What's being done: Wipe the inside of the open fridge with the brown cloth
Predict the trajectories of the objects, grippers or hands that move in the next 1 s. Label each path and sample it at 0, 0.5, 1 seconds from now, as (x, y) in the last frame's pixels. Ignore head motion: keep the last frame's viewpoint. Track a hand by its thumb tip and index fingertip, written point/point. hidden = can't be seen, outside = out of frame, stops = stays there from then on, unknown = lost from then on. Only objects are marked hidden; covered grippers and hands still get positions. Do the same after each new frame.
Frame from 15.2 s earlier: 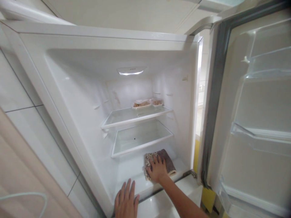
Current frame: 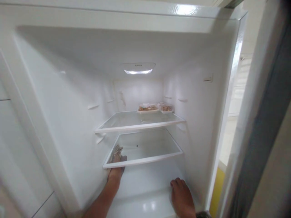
brown patterned cloth: hidden (120, 150) (117, 171)

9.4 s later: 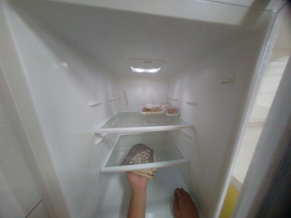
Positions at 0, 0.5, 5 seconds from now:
brown patterned cloth: (140, 160) (131, 144) hidden
left hand: (128, 161)/(134, 152) (126, 138)/(133, 133) unknown

